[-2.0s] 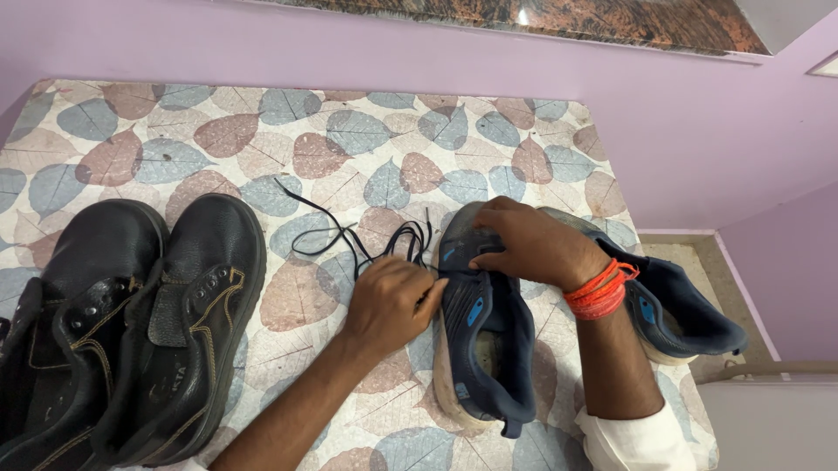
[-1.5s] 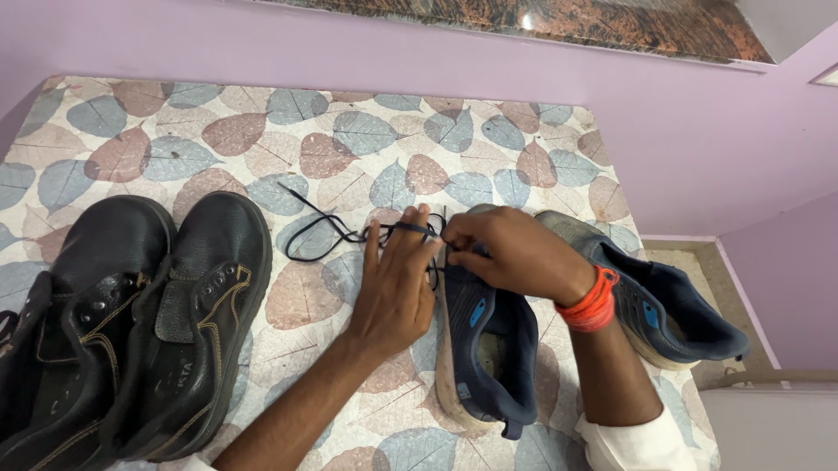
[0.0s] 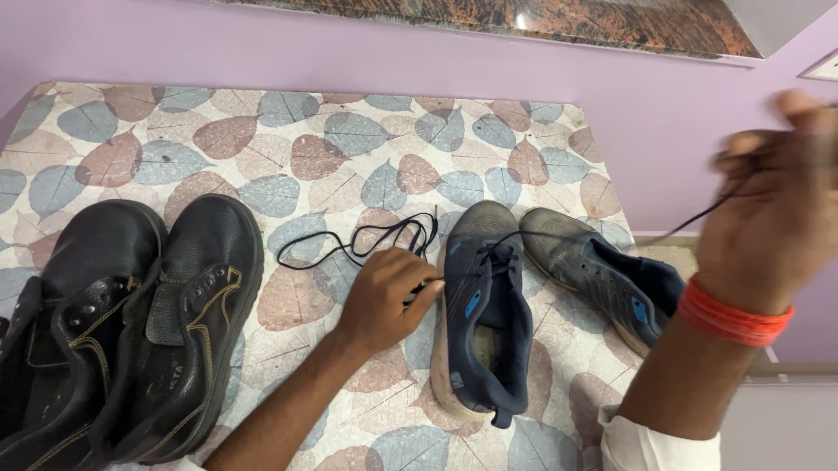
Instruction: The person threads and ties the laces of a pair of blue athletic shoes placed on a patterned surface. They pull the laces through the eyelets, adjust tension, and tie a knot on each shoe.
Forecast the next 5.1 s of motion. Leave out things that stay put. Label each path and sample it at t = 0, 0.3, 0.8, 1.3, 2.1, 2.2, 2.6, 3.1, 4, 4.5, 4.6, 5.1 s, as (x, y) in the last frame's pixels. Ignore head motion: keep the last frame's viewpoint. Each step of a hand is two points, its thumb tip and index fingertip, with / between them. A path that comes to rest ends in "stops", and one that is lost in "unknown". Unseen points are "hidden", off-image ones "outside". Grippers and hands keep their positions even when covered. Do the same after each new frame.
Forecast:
dark navy shoelace: (615, 243) (492, 248) (499, 167) (506, 244) (518, 278) (516, 282) (520, 276) (517, 275) (512, 275) (540, 277) (532, 278) (551, 274)
left hand: (440, 287)/(434, 282) (452, 269)/(460, 245) (485, 141)/(515, 154) (507, 188)/(518, 180) (510, 275)/(505, 275) (503, 274)/(501, 279) (496, 278)/(491, 275) (502, 276)/(495, 276) (502, 282)/(504, 264) (501, 299)/(509, 260) (500, 303)/(504, 259) (487, 319)/(493, 248)
right hand: (785, 112)/(784, 109) (511, 223)/(501, 221) (520, 218)/(517, 203) (557, 264)/(557, 252) (526, 291)/(546, 313) (534, 288)/(550, 311) (542, 286)/(544, 312) (542, 287)/(546, 312) (520, 283)/(516, 295) (599, 265)/(578, 254) (547, 274)/(535, 263) (643, 270)/(606, 289)

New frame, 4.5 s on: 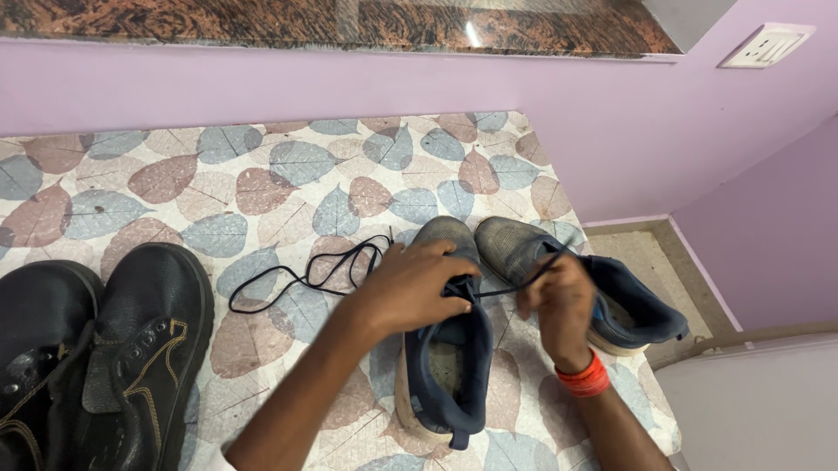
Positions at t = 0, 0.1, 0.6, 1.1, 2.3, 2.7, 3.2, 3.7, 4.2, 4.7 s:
dark navy shoelace: (504, 289) (497, 291) (514, 286) (510, 288) (460, 287) (457, 290) (465, 287) (496, 292) (511, 290) (583, 255)
left hand: (467, 317)/(472, 275) (465, 322)/(467, 275) (454, 340)/(457, 263) (445, 343)/(452, 258) (389, 290)/(382, 300) (401, 263)/(377, 261) (423, 224)/(409, 212) (465, 338)/(425, 301) (457, 338)/(439, 283) (450, 336)/(407, 326)
right hand: (559, 271)/(538, 262) (511, 285)/(499, 274) (600, 273)/(568, 295) (577, 275)/(549, 289) (504, 286)/(496, 316) (500, 291)/(493, 318) (498, 292)/(491, 316) (546, 285)/(510, 283) (634, 275)/(602, 248) (784, 175)/(723, 151)

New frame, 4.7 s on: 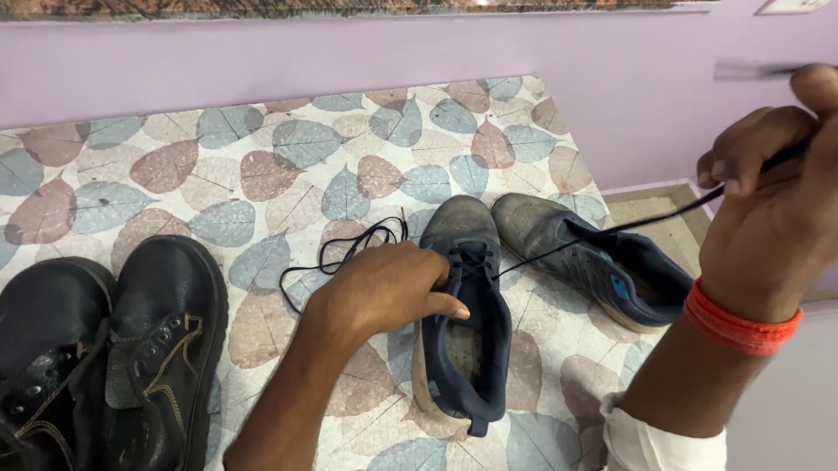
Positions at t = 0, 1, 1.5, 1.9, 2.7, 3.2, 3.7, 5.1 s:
dark navy shoelace: (602, 234) (512, 280) (494, 213) (514, 279) (524, 302) (526, 311) (535, 329) (534, 329)
left hand: (462, 321)/(418, 312) (511, 275)/(512, 260) (455, 193)/(447, 190) (504, 228)/(490, 206) (438, 267)/(463, 263) (491, 287)/(475, 286) (479, 293)/(467, 295) (480, 275)/(468, 278)
right hand: (834, 141)/(762, 115) (520, 251)/(500, 191) (543, 226)/(534, 207) (499, 248)/(498, 237) (493, 305)/(527, 284) (509, 299)/(508, 282) (519, 291)/(507, 277) (520, 291)/(508, 274)

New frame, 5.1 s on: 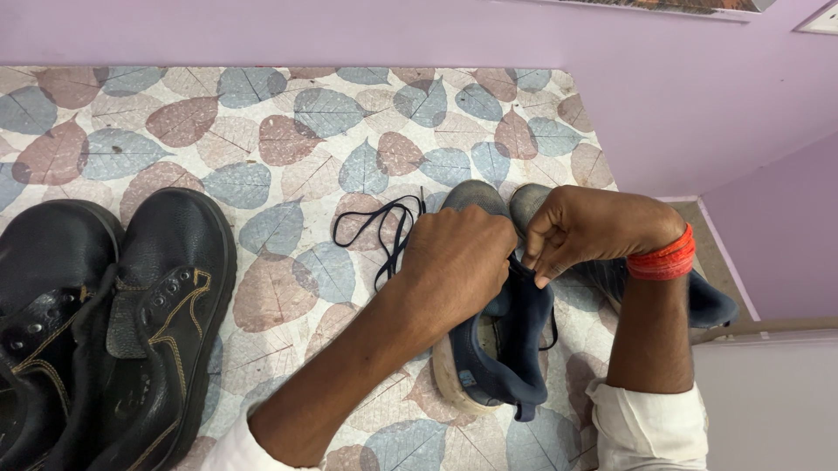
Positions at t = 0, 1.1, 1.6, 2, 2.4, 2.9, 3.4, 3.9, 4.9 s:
dark navy shoelace: (551, 321) (552, 319) (548, 306) (546, 280) (650, 190) (671, 242) (574, 267) (547, 294) (641, 195)
left hand: (501, 262)/(487, 263) (506, 288)/(495, 281) (500, 287)/(494, 277) (498, 297)/(501, 253) (511, 324)/(495, 213) (509, 332)/(492, 219) (502, 329)/(495, 219) (496, 326)/(484, 219) (507, 301)/(481, 218)
right hand: (537, 282)/(526, 264) (536, 283)/(533, 269) (536, 280)/(534, 268) (543, 257)/(549, 248) (769, 139)/(771, 146) (830, 160)/(834, 154) (822, 195)/(821, 171) (526, 259)/(524, 243) outside

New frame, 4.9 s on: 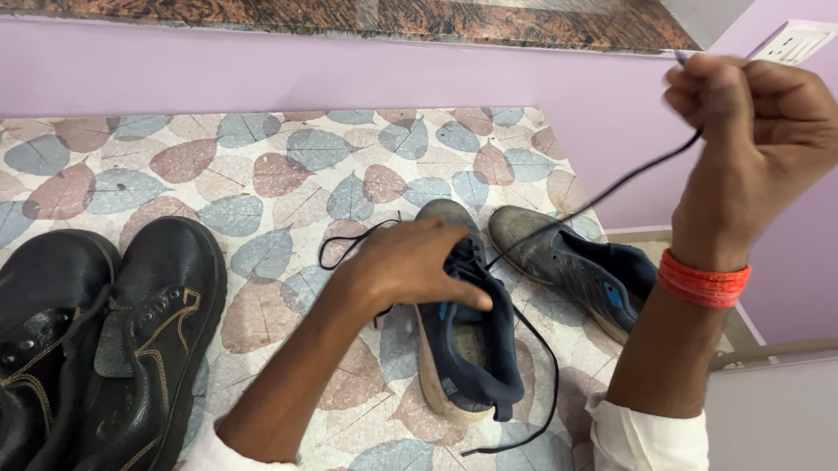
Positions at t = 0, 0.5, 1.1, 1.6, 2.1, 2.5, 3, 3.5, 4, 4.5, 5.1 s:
dark navy shoelace: (589, 205) (505, 197) (517, 209) (458, 267) (457, 276) (457, 273) (455, 264) (462, 267) (460, 265) (413, 264) (443, 274)
left hand: (484, 312)/(461, 238) (499, 186)/(506, 164) (503, 239)/(490, 206) (454, 320)/(438, 288) (435, 309)/(443, 284) (432, 306)/(441, 287) (427, 291)/(444, 279) (422, 284)/(434, 285) (444, 292)/(447, 276) (273, 204)/(282, 204) (396, 265)/(404, 265)
right hand: (728, 62)/(725, 75) (537, 196)/(527, 191) (503, 216)/(495, 210) (466, 288)/(493, 299) (462, 312)/(475, 315) (454, 308)/(472, 314) (451, 296)/(449, 298) (513, 232)/(489, 237) (491, 240)/(473, 252) (489, 236)/(472, 253) (514, 236)/(470, 253)

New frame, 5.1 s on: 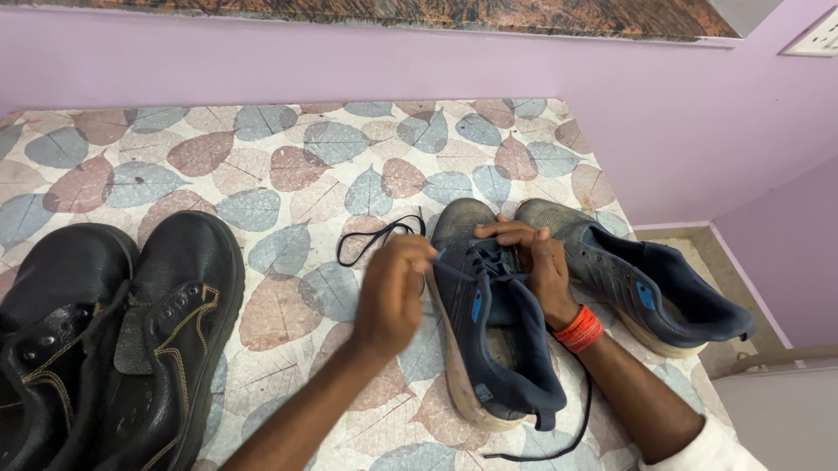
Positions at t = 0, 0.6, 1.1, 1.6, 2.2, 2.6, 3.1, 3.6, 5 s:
navy blue athletic shoe: (488, 314) (471, 312) (472, 315) (469, 314) (469, 311) (467, 310) (469, 312) (467, 308) (472, 304)
dark navy shoelace: (469, 268) (482, 262) (482, 262) (486, 264) (568, 255) (506, 279) (491, 264) (480, 278) (471, 278)
left hand: (420, 259)/(428, 259) (457, 280)/(456, 260) (452, 279)/(448, 275) (448, 274)/(445, 272) (450, 274)/(447, 269) (455, 298)/(470, 244) (462, 306)/(472, 273) (454, 336)/(473, 250) (477, 335)/(458, 304)
right hand: (544, 228)/(496, 246) (516, 249)/(495, 246) (513, 301)/(522, 289) (529, 318)/(536, 310) (661, 187)/(641, 196) (530, 273)/(518, 274) (504, 277)/(514, 279) (503, 290)/(528, 303) (482, 292)/(484, 292)

